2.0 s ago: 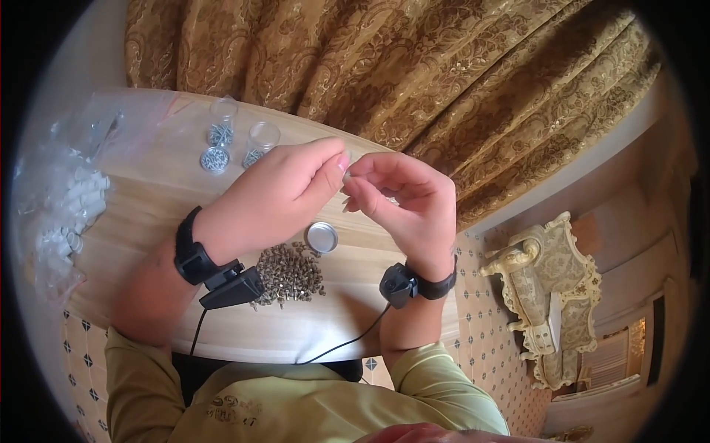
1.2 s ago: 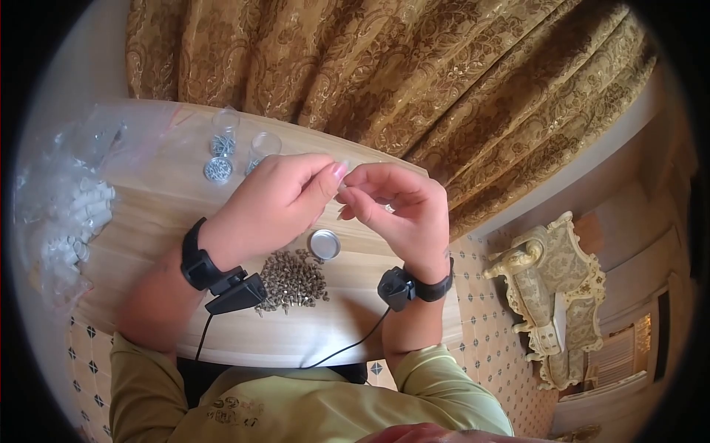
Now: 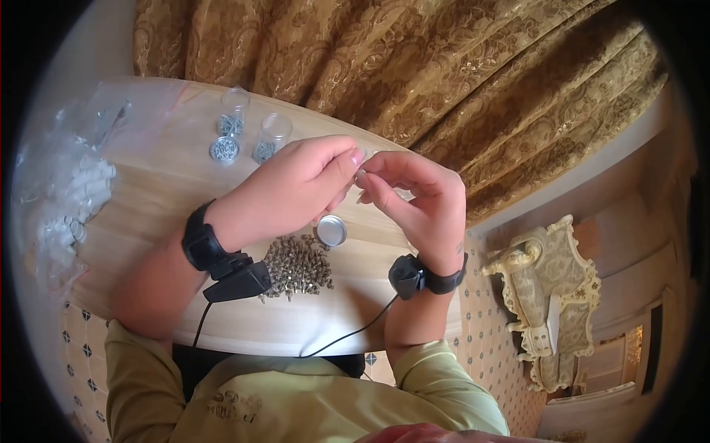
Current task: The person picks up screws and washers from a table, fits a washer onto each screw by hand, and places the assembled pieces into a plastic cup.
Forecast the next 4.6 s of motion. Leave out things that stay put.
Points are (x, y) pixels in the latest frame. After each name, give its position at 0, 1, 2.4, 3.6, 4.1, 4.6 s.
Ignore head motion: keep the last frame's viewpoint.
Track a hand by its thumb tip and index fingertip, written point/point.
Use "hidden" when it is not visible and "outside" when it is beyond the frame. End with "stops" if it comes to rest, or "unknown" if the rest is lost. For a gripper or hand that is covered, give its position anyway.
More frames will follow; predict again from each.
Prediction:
small metal screw: (358, 172) (339, 167) hidden hidden hidden hidden
left hand: (363, 154)/(349, 185) (339, 152)/(324, 179) (331, 180)/(305, 182) (289, 244)/(285, 242) (287, 248)/(284, 244) (283, 249)/(280, 245)
right hand: (369, 181)/(369, 168) (349, 178)/(352, 167) (348, 214)/(348, 210) (299, 256)/(302, 232) (300, 252)/(304, 227) (299, 252)/(299, 228)

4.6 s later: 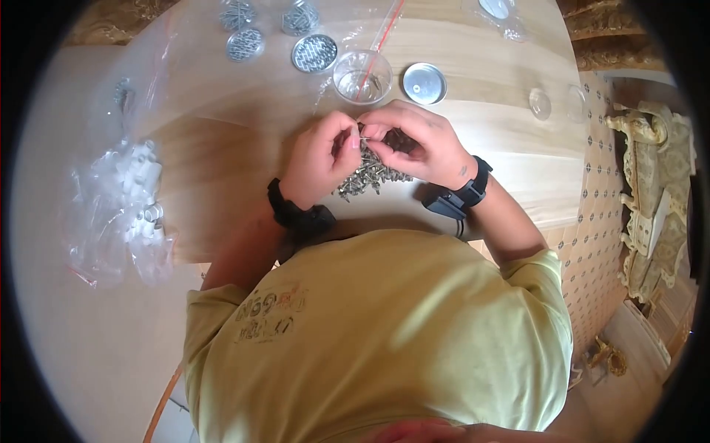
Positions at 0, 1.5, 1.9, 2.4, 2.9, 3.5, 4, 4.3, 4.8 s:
small metal screw: hidden hidden hidden hidden hidden (426, 159) (353, 133) (345, 145) (351, 139)
left hand: (355, 139)/(351, 134) (349, 74)/(344, 58) (307, 93)/(286, 67) (312, 88)/(303, 72) (306, 86)/(300, 74) (306, 91)/(301, 80) (315, 126)/(323, 115) (341, 138)/(343, 136) (351, 141)/(349, 137)
right hand: (373, 146)/(363, 121) (428, 103)/(424, 90) (439, 112)/(440, 91) (606, 131)/(603, 101) (607, 207)/(628, 171) (435, 168)/(434, 154) (364, 141)/(364, 124) (348, 155)/(349, 135) (357, 149)/(355, 131)

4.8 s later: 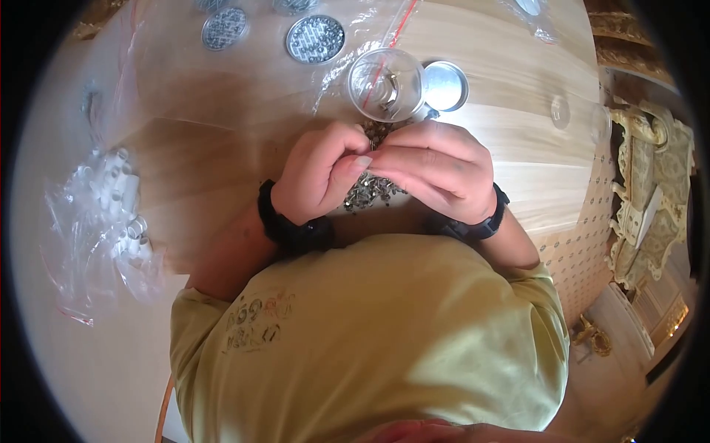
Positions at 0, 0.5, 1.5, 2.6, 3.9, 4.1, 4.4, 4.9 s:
small metal screw: (369, 162) (380, 153) (379, 149) hidden hidden hidden hidden hidden
left hand: (368, 161)/(364, 154) (364, 151)/(365, 146) (367, 152)/(367, 144) (342, 98)/(339, 60) (382, 147)/(379, 138) (370, 140)/(376, 142) (368, 140)/(376, 127) (376, 150)/(388, 136)
right hand: (379, 177)/(378, 158) (380, 166)/(379, 145) (385, 158)/(386, 141) (449, 110)/(454, 92) (395, 160)/(398, 134) (396, 159)/(397, 137) (396, 165)/(395, 144) (397, 152)/(398, 130)

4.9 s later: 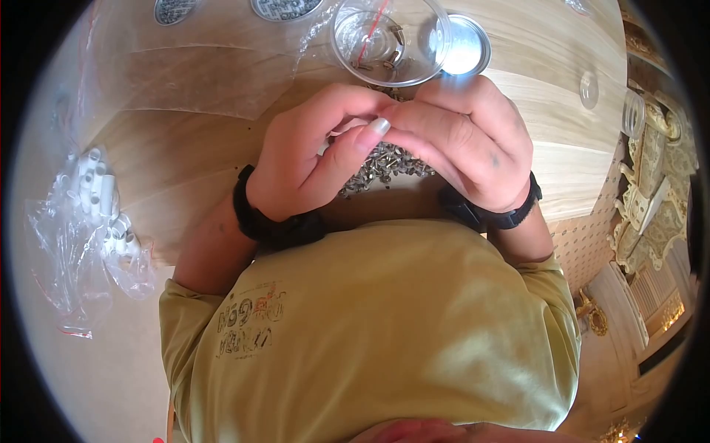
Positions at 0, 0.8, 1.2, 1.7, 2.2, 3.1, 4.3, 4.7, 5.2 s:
small metal screw: (379, 131) (385, 121) (384, 123) (379, 132) (370, 140) (383, 133) (306, 56) hidden hidden
left hand: (370, 131)/(386, 112) (354, 127)/(369, 87) (357, 123)/(365, 81) (360, 135)/(377, 93) (350, 140)/(365, 102) (366, 141)/(377, 119) (302, 101)/(311, 77) (321, 88)/(319, 13) (274, 52)/(277, 51)
right hand: (398, 134)/(400, 107) (396, 129)/(395, 103) (392, 127)/(394, 101) (393, 132)/(389, 113) (382, 146)/(381, 120) (394, 143)/(398, 118) (486, 58)/(495, 44) (558, 70)/(560, 58) (523, 152)/(530, 142)

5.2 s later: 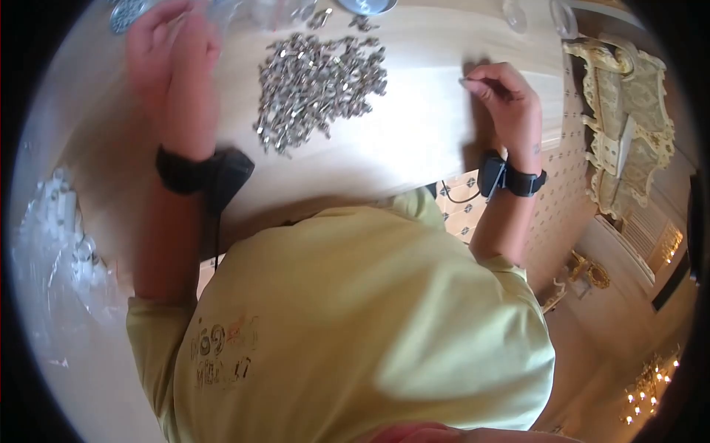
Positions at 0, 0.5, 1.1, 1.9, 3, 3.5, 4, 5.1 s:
small metal screw: hidden hidden hidden hidden (341, 53) (326, 61) (336, 61) (327, 59)
left hand: (206, 22)/(209, 25) (210, 3)/(203, 1) (224, 10)/outside (326, 70)/(314, 66) (324, 66)/(324, 61) (312, 75)/(309, 66) (316, 73)/(311, 65) (316, 65)/(318, 45)
right hand: (470, 86)/(473, 74) (454, 27)/(458, 17) (341, 54)/(335, 34) (378, 39)/(384, 19) (347, 67)/(343, 46) (348, 75)/(342, 57) (346, 77)/(340, 59) (343, 71)/(340, 55)

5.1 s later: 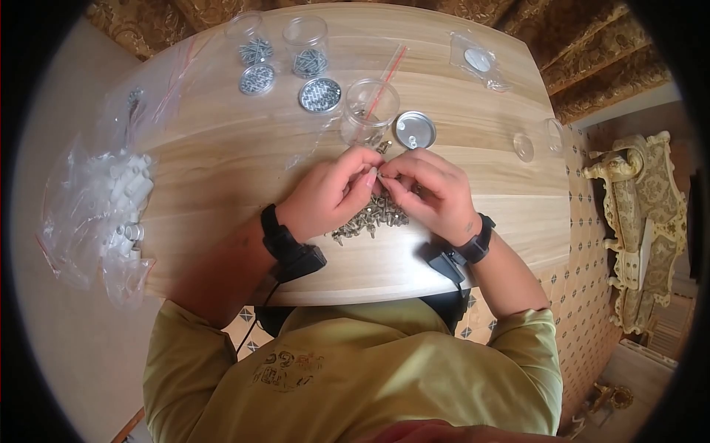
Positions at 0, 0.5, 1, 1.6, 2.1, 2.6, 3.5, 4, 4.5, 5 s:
left hand: (372, 178)/(376, 165) (369, 171)/(379, 162) (364, 166)/(370, 153) (366, 174)/(372, 158) (369, 173)/(373, 154) (369, 177)/(370, 163) (372, 181)/(373, 169) (351, 117)/(350, 100) outside outside
right hand: (388, 185)/(388, 172) (390, 179)/(391, 165) (393, 178)/(392, 160) (396, 179)/(398, 164) (398, 174)/(396, 157) (395, 182)/(394, 168) (401, 177)/(396, 169) (437, 138)/(439, 126) (438, 136)/(439, 125) (429, 166)/(424, 155)

